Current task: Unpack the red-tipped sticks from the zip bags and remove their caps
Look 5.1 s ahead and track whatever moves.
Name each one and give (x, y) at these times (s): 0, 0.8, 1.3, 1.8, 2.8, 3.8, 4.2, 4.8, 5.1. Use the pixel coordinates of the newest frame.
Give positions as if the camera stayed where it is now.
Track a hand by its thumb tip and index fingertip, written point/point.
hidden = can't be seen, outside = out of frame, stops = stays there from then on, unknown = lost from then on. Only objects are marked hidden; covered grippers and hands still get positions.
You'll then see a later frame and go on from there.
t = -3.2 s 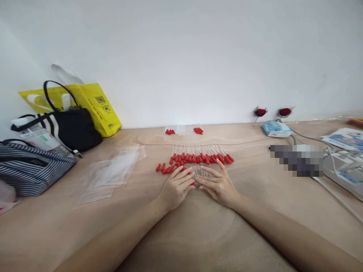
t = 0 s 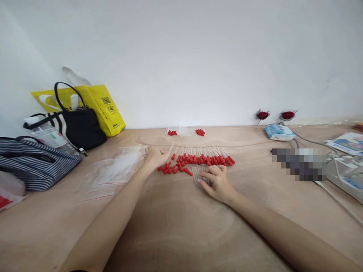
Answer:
red rubber cap: (167, 156) (191, 185) (193, 186) (193, 187) (167, 165) hidden hidden hidden hidden
clear glass stick: (171, 148) (200, 184) (201, 186) (201, 187) (206, 168) (203, 178) hidden hidden hidden
red rubber cap: (174, 157) (174, 157) (174, 157) (174, 157) (174, 157) (169, 154) (176, 171) (191, 181) (192, 180)
clear glass stick: (176, 150) (176, 150) (176, 150) (176, 150) (176, 150) (173, 148) (190, 163) (200, 181) (200, 180)
left hand: (168, 153)/(164, 158) (192, 187)/(194, 182) (192, 188)/(195, 188) (190, 188)/(194, 190) (168, 167)/(166, 160) (171, 154)/(168, 158) (179, 173)/(177, 173) (192, 185)/(195, 178) (192, 183)/(196, 179)
right hand: (200, 181)/(199, 176) (204, 184)/(196, 183) (201, 188)/(197, 186) (202, 189)/(198, 188) (210, 173)/(207, 172) (200, 177)/(200, 176) (210, 176)/(207, 166) (203, 183)/(199, 180) (201, 185)/(196, 180)

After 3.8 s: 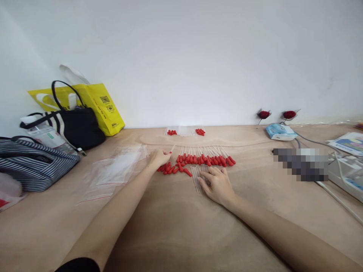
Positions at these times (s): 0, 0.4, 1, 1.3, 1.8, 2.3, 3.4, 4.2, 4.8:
red rubber cap: (169, 154) (175, 172) (191, 182) (193, 181) (192, 184) (191, 183) (172, 161) hidden hidden
clear glass stick: (173, 148) (191, 164) (200, 182) (200, 182) (200, 184) (208, 184) (204, 178) hidden hidden
red rubber cap: hidden hidden hidden hidden hidden hidden hidden (171, 149) (191, 184)
clear glass stick: hidden hidden hidden hidden hidden hidden hidden (174, 139) (200, 183)
left hand: (171, 154)/(168, 158) (179, 173)/(177, 173) (192, 186)/(195, 179) (192, 184)/(197, 180) (191, 187)/(194, 189) (189, 185)/(193, 183) (176, 159)/(174, 160) (172, 152)/(171, 156) (188, 187)/(189, 189)
right hand: (201, 177)/(200, 176) (211, 176)/(207, 167) (203, 184)/(199, 181) (202, 185)/(196, 180) (205, 188)/(197, 186) (211, 185)/(204, 180) (199, 179)/(201, 175) (214, 171)/(212, 174) (202, 184)/(196, 182)

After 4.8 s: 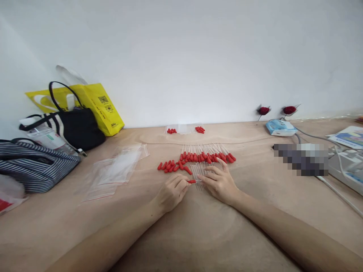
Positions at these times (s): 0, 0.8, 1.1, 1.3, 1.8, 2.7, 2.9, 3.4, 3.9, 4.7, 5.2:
red rubber cap: (191, 181) (191, 186) (191, 186) (192, 186) (182, 174) (200, 180) (206, 180) (220, 167) stops
clear glass stick: (201, 181) (200, 186) (201, 186) (211, 179) (219, 167) hidden hidden hidden hidden hidden hidden
red rubber cap: hidden hidden hidden hidden hidden hidden hidden (183, 155) (174, 160) (192, 186) (196, 187)
clear glass stick: hidden hidden hidden hidden hidden hidden hidden (184, 148) (180, 150) (202, 186) (203, 187)
left hand: (188, 185)/(189, 187) (189, 186)/(195, 186) (188, 185)/(193, 185) (189, 188)/(192, 186) (181, 178)/(186, 171) (196, 185)/(195, 184) (202, 186)/(199, 182) (190, 158)/(185, 158) (180, 159)/(179, 162) (193, 192)/(197, 183) (194, 187)/(195, 190)
right hand: (202, 181)/(197, 180) (202, 187)/(198, 186) (207, 186)/(202, 185) (212, 178)/(207, 175) (228, 173)/(220, 167) (210, 181)/(205, 173) (214, 178)/(210, 178) (224, 168)/(223, 169) (226, 168)/(223, 166) (203, 186)/(200, 185) (203, 188)/(198, 188)

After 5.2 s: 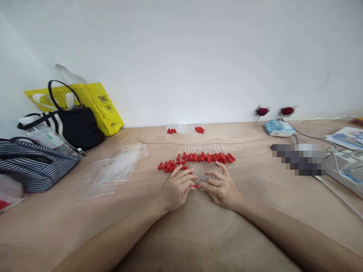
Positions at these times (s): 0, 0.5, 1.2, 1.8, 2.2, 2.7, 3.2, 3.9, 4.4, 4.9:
red rubber cap: (196, 187) (180, 175) (153, 164) (156, 162) hidden hidden hidden hidden hidden hidden
clear glass stick: (204, 187) (207, 177) (205, 173) (202, 177) hidden hidden hidden hidden hidden hidden
red rubber cap: hidden hidden hidden hidden hidden (177, 156) (183, 174) (191, 178) (194, 183) (192, 183)
clear glass stick: hidden hidden hidden hidden hidden (181, 148) (194, 172) (200, 178) (202, 183) (201, 184)
left hand: (194, 186)/(196, 189) (179, 178)/(184, 173) (160, 164)/(159, 165) (163, 160)/(163, 160) (179, 154)/(174, 156) (178, 153)/(176, 158) (182, 175)/(181, 176) (190, 181)/(195, 176) (191, 184)/(195, 185) (187, 184)/(192, 186)
right hand: (203, 187)/(198, 187) (214, 181)/(203, 176) (207, 169)/(205, 172) (203, 173)/(204, 175) (224, 169)/(221, 170) (224, 166)/(224, 166) (210, 177)/(210, 159) (203, 179)/(197, 175) (201, 183)/(198, 183) (204, 182)/(199, 183)

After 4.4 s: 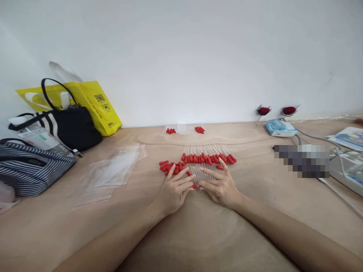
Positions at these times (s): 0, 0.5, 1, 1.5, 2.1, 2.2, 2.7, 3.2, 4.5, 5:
red rubber cap: (193, 187) (192, 187) (172, 158) (174, 157) (175, 150) (175, 150) (176, 149) (157, 156) hidden (160, 161)
clear glass stick: (202, 187) (201, 187) (204, 172) (201, 169) (199, 172) (190, 175) (186, 177) stops
red rubber cap: hidden hidden hidden hidden hidden hidden (183, 157) (183, 157) (181, 155) (183, 177)
clear glass stick: hidden hidden hidden hidden hidden hidden hidden hidden (183, 149) (196, 171)
left hand: (191, 188)/(195, 188) (186, 187)/(192, 190) (172, 160)/(173, 152) (180, 161)/(180, 161) (172, 157)/(168, 157) (171, 158)/(166, 159) (176, 148)/(177, 150) (159, 156)/(157, 157) (184, 152)/(180, 154) (183, 178)/(181, 180)
right hand: (201, 186)/(198, 186) (204, 185)/(200, 186) (208, 178)/(200, 170) (210, 177)/(201, 168) (204, 174)/(200, 174) (195, 176)/(191, 177) (180, 192)/(185, 184) (202, 180)/(201, 177) (215, 176)/(212, 176) (211, 183)/(210, 167)

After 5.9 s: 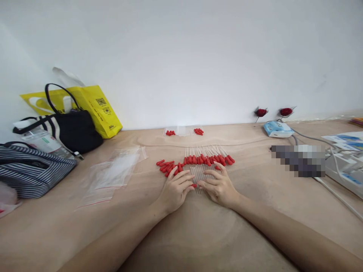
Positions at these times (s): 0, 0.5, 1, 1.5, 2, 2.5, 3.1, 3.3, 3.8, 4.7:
red rubber cap: (193, 186) (193, 188) (188, 184) (170, 161) (162, 158) (156, 154) hidden hidden hidden hidden
clear glass stick: (201, 186) (201, 188) (201, 185) (199, 171) (188, 174) (187, 176) (187, 179) (187, 179) hidden hidden
red rubber cap: hidden hidden hidden hidden hidden hidden (184, 161) (184, 160) (184, 172) (194, 183)
clear glass stick: hidden hidden hidden hidden hidden hidden (186, 152) (187, 152) (196, 168) (201, 182)
left hand: (193, 187)/(196, 186) (192, 187)/(195, 188) (186, 185)/(190, 187) (169, 164)/(171, 158) (167, 159)/(164, 159) (161, 152)/(161, 156) (186, 158)/(182, 160) (185, 157)/(183, 160) (184, 174)/(184, 175) (193, 183)/(198, 180)
right hand: (202, 185)/(197, 185) (203, 187)/(199, 187) (206, 185)/(201, 184) (206, 177)/(200, 173) (187, 179)/(188, 179) (183, 186)/(185, 176) (217, 179)/(215, 173) (216, 179)/(214, 174) (216, 179)/(218, 162) (201, 185)/(196, 180)

